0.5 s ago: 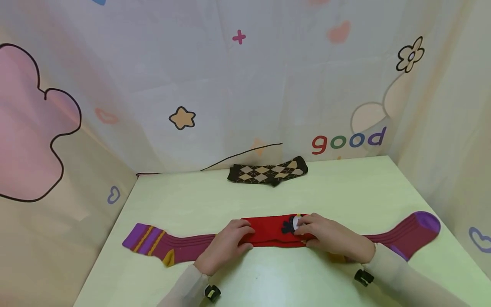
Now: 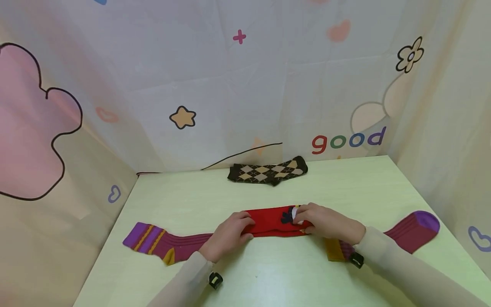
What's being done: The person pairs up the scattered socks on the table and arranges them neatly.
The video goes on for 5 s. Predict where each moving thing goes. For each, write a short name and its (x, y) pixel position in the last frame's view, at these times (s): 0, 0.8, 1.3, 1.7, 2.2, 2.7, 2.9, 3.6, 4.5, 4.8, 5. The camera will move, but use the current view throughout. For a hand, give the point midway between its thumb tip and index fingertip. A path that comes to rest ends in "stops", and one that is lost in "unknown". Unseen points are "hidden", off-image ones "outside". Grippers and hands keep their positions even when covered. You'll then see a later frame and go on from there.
pair of red socks with cartoon figure: (272, 222) (271, 209) (272, 201) (271, 197) stops
left hand: (256, 225) (255, 211) (256, 204) (256, 200) stops
right hand: (299, 224) (299, 212) (299, 205) (299, 200) (299, 197) stops

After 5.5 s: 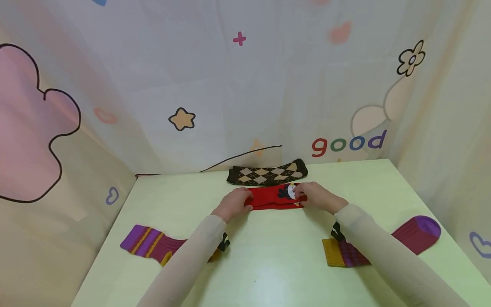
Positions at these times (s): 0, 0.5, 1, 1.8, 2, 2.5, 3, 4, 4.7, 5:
left hand: (255, 199) (255, 199) (241, 197) (208, 202) (196, 206) (174, 211) (159, 216) (153, 223) (157, 223) (157, 224)
right hand: (297, 198) (288, 195) (281, 194) (259, 202) (252, 206) (240, 211) (224, 216) (204, 231) (202, 239) (204, 242)

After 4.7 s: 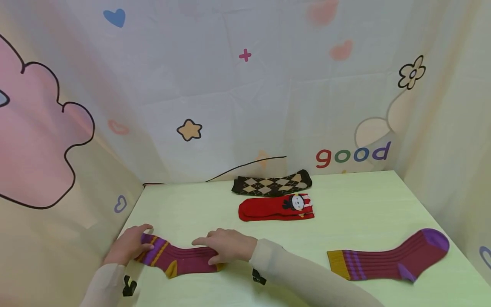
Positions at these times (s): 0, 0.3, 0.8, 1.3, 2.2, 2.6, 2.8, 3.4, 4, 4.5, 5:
maroon sock with purple cuff and yellow toe: (176, 259) (176, 259) (176, 259) (176, 259) (178, 262) (177, 262) (179, 263) (183, 258) (188, 253) (193, 247) (202, 240)
left hand: (163, 231) (163, 232) (163, 233) (163, 233) (162, 234) (159, 232) (156, 233) (154, 229) (155, 224) (158, 221) (164, 216)
right hand: (207, 248) (209, 251) (212, 254) (212, 254) (214, 254) (214, 251) (214, 251) (222, 248) (228, 244) (236, 240) (247, 234)

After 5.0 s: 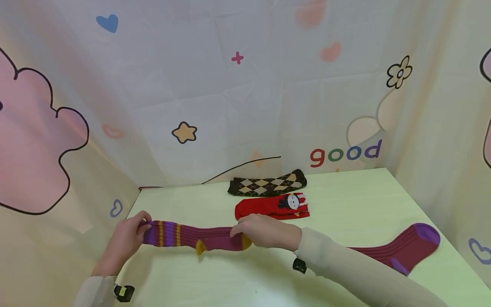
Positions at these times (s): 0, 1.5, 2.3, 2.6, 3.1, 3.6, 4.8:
maroon sock with purple cuff and yellow toe: (196, 237) (231, 221) (246, 221) (251, 222) (259, 226) (263, 234) (272, 251)
left hand: (160, 219) (186, 215) (201, 214) (205, 215) (213, 217) (217, 223) (225, 236)
right hand: (244, 234) (276, 216) (294, 209) (299, 209) (304, 210) (308, 217) (314, 232)

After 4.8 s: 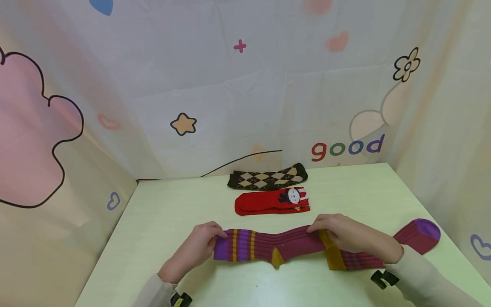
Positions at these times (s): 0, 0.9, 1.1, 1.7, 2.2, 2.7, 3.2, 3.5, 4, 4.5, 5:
left hand: (225, 231) (235, 234) (235, 234) (236, 234) (237, 234) stops

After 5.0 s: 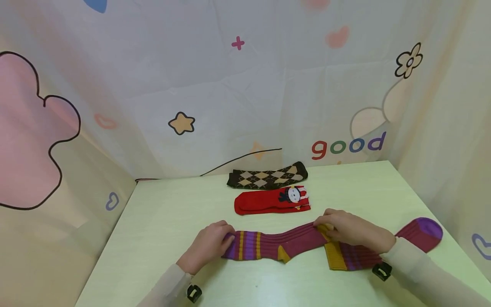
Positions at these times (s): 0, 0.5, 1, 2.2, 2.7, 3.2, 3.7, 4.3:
left hand: (238, 231) (249, 224) (264, 220) (304, 227) (318, 233) (333, 237) (341, 243) (342, 250)
right hand: (316, 226) (323, 221) (334, 218) (371, 217) (386, 219) (391, 221) (390, 222) (391, 225)

